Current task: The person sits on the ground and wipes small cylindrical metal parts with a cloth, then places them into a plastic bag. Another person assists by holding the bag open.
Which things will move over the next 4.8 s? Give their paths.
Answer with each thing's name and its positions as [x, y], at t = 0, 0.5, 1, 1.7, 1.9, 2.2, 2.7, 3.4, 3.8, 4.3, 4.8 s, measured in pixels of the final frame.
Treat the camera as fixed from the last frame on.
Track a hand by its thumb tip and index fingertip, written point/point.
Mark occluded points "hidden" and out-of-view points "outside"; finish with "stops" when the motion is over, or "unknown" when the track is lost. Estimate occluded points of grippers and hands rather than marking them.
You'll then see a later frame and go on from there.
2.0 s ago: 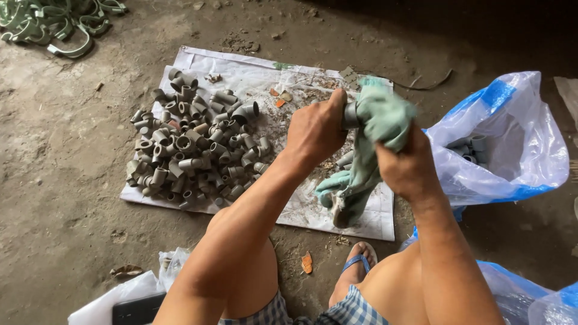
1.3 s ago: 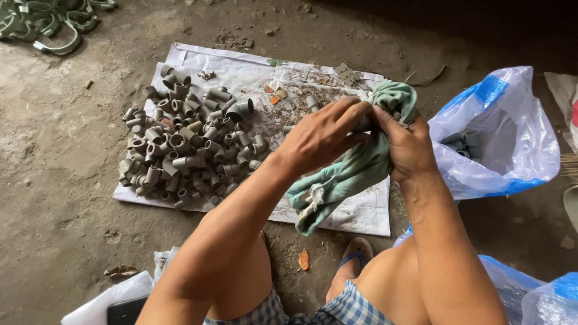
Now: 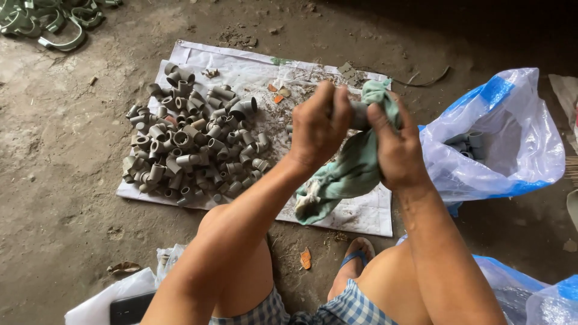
green cloth rag: [354, 161] [352, 153] [357, 146] [387, 136] [384, 138] [369, 153] [372, 162] [385, 134] [358, 147] [339, 144] [360, 153]
gray pipe reducer fitting: [356, 115] [341, 96] [352, 84] [352, 102] [368, 104] [352, 126] [368, 122] [325, 83] [343, 90] [330, 111] [355, 97]
left hand: [343, 92]/[337, 111] [348, 78]/[345, 96] [351, 91]/[350, 85] [347, 93]/[353, 102] [358, 97]/[366, 106] [347, 107]/[347, 126] [374, 130]/[357, 128] [317, 73]/[339, 86] [355, 90]/[368, 81] [325, 69]/[341, 68] [381, 116]/[375, 85]
right hand: [366, 103]/[364, 96] [345, 120]/[367, 89] [356, 103]/[384, 99] [403, 102]/[414, 80] [406, 97]/[419, 75] [359, 137]/[366, 124] [364, 125]/[386, 112] [402, 87]/[405, 79] [354, 118]/[365, 82] [322, 134]/[341, 93] [374, 86]/[381, 88]

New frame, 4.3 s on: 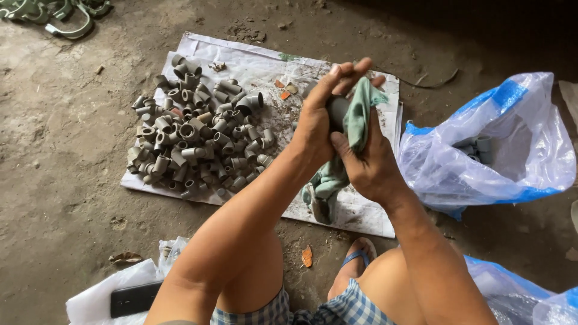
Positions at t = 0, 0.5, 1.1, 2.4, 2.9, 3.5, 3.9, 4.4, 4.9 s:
green cloth rag: [348, 144] [369, 154] [359, 157] [382, 133] [358, 155] [337, 198] [326, 205] [358, 182] [319, 201]
gray pipe reducer fitting: [339, 110] [365, 97] [337, 99] [319, 90] [320, 91] [340, 115] [343, 120] [385, 97] [345, 126]
left hand: [336, 68]/[352, 67] [391, 117]/[386, 85] [380, 81]/[376, 66] [319, 60]/[343, 77] [320, 59]/[342, 75] [361, 103]/[388, 91] [359, 97]/[367, 109] [353, 80]/[375, 89] [320, 79]/[349, 98]
right hand: [331, 134]/[352, 93] [385, 87]/[392, 89] [357, 108]/[374, 101] [397, 118]/[409, 81] [361, 135]/[357, 109] [334, 168]/[333, 165] [340, 161]/[355, 166] [362, 142]/[375, 144] [341, 167]/[355, 175]

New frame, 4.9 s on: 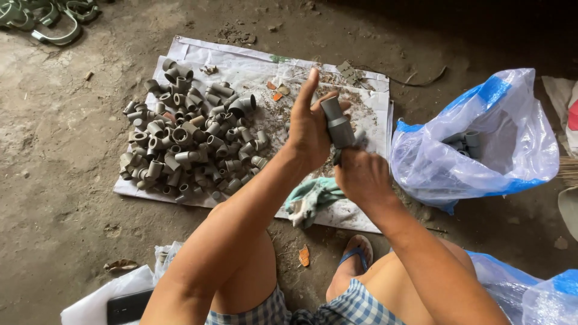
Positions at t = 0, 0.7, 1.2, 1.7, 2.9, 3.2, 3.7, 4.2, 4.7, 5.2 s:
green cloth rag: [313, 197] [312, 201] [395, 165] [363, 192] [376, 139] [378, 176] [446, 166] [476, 187] [474, 171] [451, 140]
gray pipe reducer fitting: [337, 122] [322, 120] [321, 81] [366, 129] outside outside hidden hidden hidden hidden
gray pipe reducer fitting: [347, 153] [347, 153] [347, 153] [347, 153] [347, 153] [347, 153] [347, 153] [347, 153] [347, 153] [352, 111]
left hand: [311, 75]/[339, 95] [329, 78]/[325, 101] [334, 97]/[333, 83] [369, 125]/[382, 120] outside outside [327, 93]/[327, 97] [311, 152]/[315, 145] [335, 170]/[336, 162] [340, 101]/[335, 113]
right hand: [334, 162]/[348, 170] [336, 158]/[334, 147] [417, 136]/[415, 103] [379, 154]/[375, 154] [375, 136]/[383, 121] [383, 131]/[387, 129] [467, 144]/[467, 130] [505, 180]/[487, 173] [499, 168]/[508, 168] [485, 112]/[479, 104]

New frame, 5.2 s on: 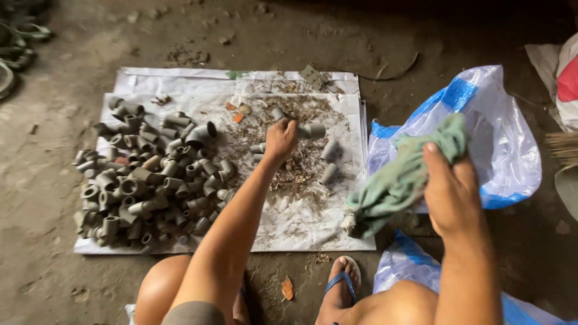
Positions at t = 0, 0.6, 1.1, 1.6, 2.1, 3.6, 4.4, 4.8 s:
green cloth rag: [402, 176] [301, 159] [285, 225] [304, 200] [291, 210] [272, 223] [290, 207] [266, 221]
gray pipe reducer fitting: [309, 132] [307, 159] [278, 180] [264, 172] [265, 143] [224, 123] [218, 130] [235, 151]
left hand: [293, 123]/[292, 135] [287, 145]/[296, 162] [262, 152]/[267, 176] [217, 136]/[251, 159] [274, 144]/[276, 150] [210, 120]/[227, 106] [197, 117]/[222, 116] [241, 133]/[248, 130]
right hand: [432, 145]/[429, 129] [320, 135]/[324, 149] [300, 152]/[302, 154] [320, 166]/[311, 158] [274, 176]/[293, 148] [277, 182]/[279, 191] [299, 163]/[322, 163] [260, 187]/[265, 193]

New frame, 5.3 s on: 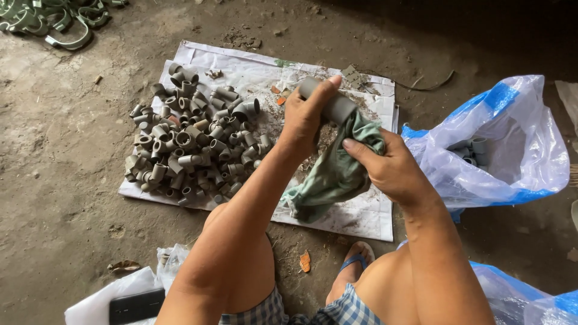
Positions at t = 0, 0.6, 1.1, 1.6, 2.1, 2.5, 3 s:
green cloth rag: [338, 172] [355, 161] [346, 164] [353, 168] [325, 197] [316, 203] [324, 187]
gray pipe reducer fitting: [328, 100] [324, 126] [312, 118] [313, 111] [343, 126] [336, 137] [350, 116]
left hand: [340, 78]/[332, 89] [342, 121]/[338, 116] [331, 114]/[319, 108] [314, 87]/[317, 88] [360, 115]/[361, 102] [339, 92]/[358, 97] [359, 107]/[365, 92]
right hand: [345, 138]/[346, 150] [372, 132]/[370, 136] [359, 170]/[364, 175] [392, 165]/[385, 161] [335, 179]/[343, 180] [334, 177]/[342, 177] [341, 175]/[329, 148]

